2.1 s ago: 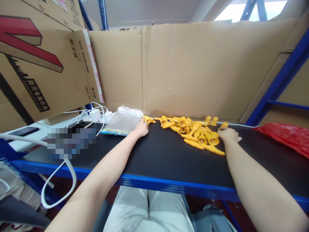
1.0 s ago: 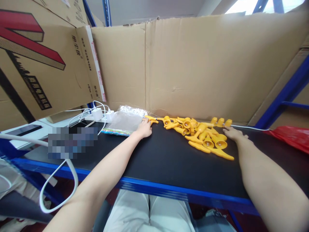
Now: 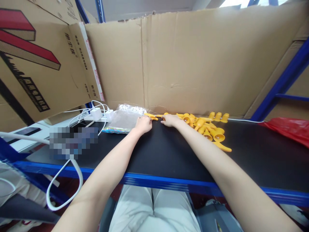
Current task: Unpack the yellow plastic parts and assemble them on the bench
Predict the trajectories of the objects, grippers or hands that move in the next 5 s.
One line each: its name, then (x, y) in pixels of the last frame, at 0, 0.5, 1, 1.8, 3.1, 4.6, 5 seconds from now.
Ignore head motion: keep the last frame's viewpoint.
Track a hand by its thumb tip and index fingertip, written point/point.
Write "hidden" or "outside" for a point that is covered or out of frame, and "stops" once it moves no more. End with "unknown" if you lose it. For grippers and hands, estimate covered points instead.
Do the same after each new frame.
left hand: (151, 121)/(152, 122) (153, 119)/(156, 112) (156, 117)/(157, 111) (157, 121)/(158, 116) (158, 122)/(158, 118) (148, 118)/(152, 112) (156, 123)/(153, 118)
right hand: (162, 121)/(162, 119) (172, 115)/(171, 114) (171, 116)/(165, 110) (168, 120)/(168, 117) (170, 122)/(169, 119) (172, 119)/(170, 117) (171, 119)/(170, 118)

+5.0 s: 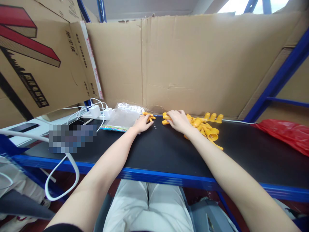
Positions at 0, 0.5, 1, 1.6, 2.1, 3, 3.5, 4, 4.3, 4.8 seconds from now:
yellow bell-shaped plastic base: (166, 116) (166, 117) (167, 115) (226, 110) (222, 121) hidden hidden (226, 119) stops
yellow T-handle corkscrew: (166, 122) (166, 122) (166, 122) (166, 122) (166, 122) (166, 122) (166, 122) (165, 122) (162, 124) (157, 119)
yellow bell-shaped plastic base: hidden hidden hidden (166, 115) (166, 115) (166, 115) (166, 115) (166, 115) (168, 117) (163, 109)
left hand: (153, 122)/(151, 117) (150, 123)/(151, 118) (150, 123)/(151, 118) (150, 119)/(152, 115) (150, 119)/(152, 114) (151, 120)/(154, 116) (153, 120)/(155, 118) (154, 121)/(156, 121) (155, 122)/(158, 120) (158, 117)/(158, 122)
right hand: (168, 119)/(167, 117) (168, 119)/(167, 117) (168, 118)/(166, 113) (222, 111)/(229, 108) (217, 124)/(219, 125) unknown

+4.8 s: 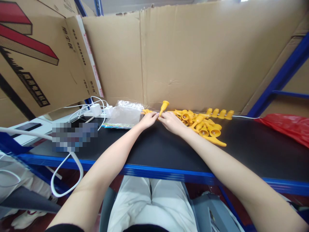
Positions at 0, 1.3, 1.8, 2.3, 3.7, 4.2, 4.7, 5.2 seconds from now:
yellow T-handle corkscrew: (158, 116) (155, 112) (155, 115) (156, 116) (153, 110) (148, 110) (149, 107) (145, 101)
yellow bell-shaped plastic base: (165, 106) (166, 113) (167, 115) (168, 116) stops
left hand: (159, 114)/(160, 119) (156, 116)/(157, 109) (157, 117)/(157, 112) (157, 118)/(158, 112) (154, 115)/(157, 112) (148, 114)/(151, 111) (150, 113)/(152, 107) (148, 111)/(149, 102)
right hand: (160, 120)/(157, 121) (167, 115)/(167, 114) (166, 117)/(167, 114) (167, 117)/(167, 114) (165, 119)/(166, 116) (166, 117)/(165, 114) (165, 120)/(164, 117) (166, 120)/(165, 117)

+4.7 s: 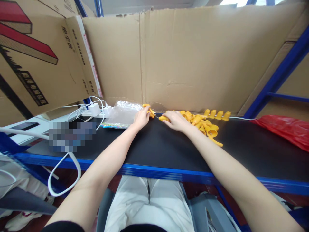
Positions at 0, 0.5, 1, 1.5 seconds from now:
yellow T-handle corkscrew: (147, 108) (143, 101) (149, 108) (149, 110)
left hand: (149, 113)/(151, 107) (146, 111)/(148, 102) (152, 118)/(154, 111) (155, 118)/(154, 110)

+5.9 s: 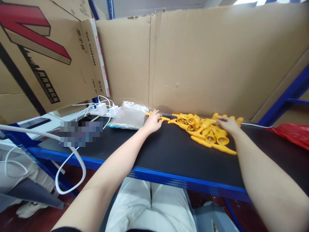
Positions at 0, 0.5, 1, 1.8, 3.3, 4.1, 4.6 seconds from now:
yellow bell-shaped plastic base: (217, 122) (216, 122) (216, 120) (172, 112) (175, 122) stops
yellow T-handle corkscrew: hidden hidden hidden (159, 110) (164, 120) stops
left hand: (160, 120)/(163, 117) (160, 120)/(163, 118) (160, 120)/(163, 118) (162, 117)/(164, 109) (166, 123)/(166, 119) stops

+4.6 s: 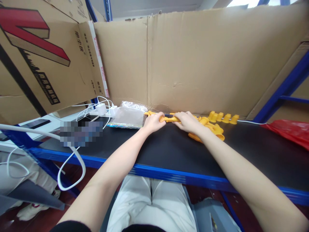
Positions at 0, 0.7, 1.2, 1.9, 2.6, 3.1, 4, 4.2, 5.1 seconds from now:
yellow bell-shaped plastic base: (174, 119) (173, 118) (175, 118) (174, 119) (173, 119) (176, 118) (230, 122) (228, 121) (220, 119)
yellow T-handle corkscrew: (162, 119) (162, 118) (161, 119) (161, 119) (161, 119) (161, 119) (160, 117) (159, 117) (154, 112)
left hand: (163, 121)/(164, 117) (164, 122)/(164, 118) (163, 122)/(163, 118) (162, 122)/(162, 118) (162, 121)/(162, 117) (163, 121)/(163, 117) (162, 120)/(160, 116) (162, 120)/(161, 116) (155, 115)/(158, 112)
right hand: (174, 122)/(174, 121) (175, 119)/(175, 118) (174, 121)/(174, 117) (172, 121)/(172, 120) (172, 121)/(173, 118) (177, 119)/(176, 117) (230, 125)/(228, 124) unknown

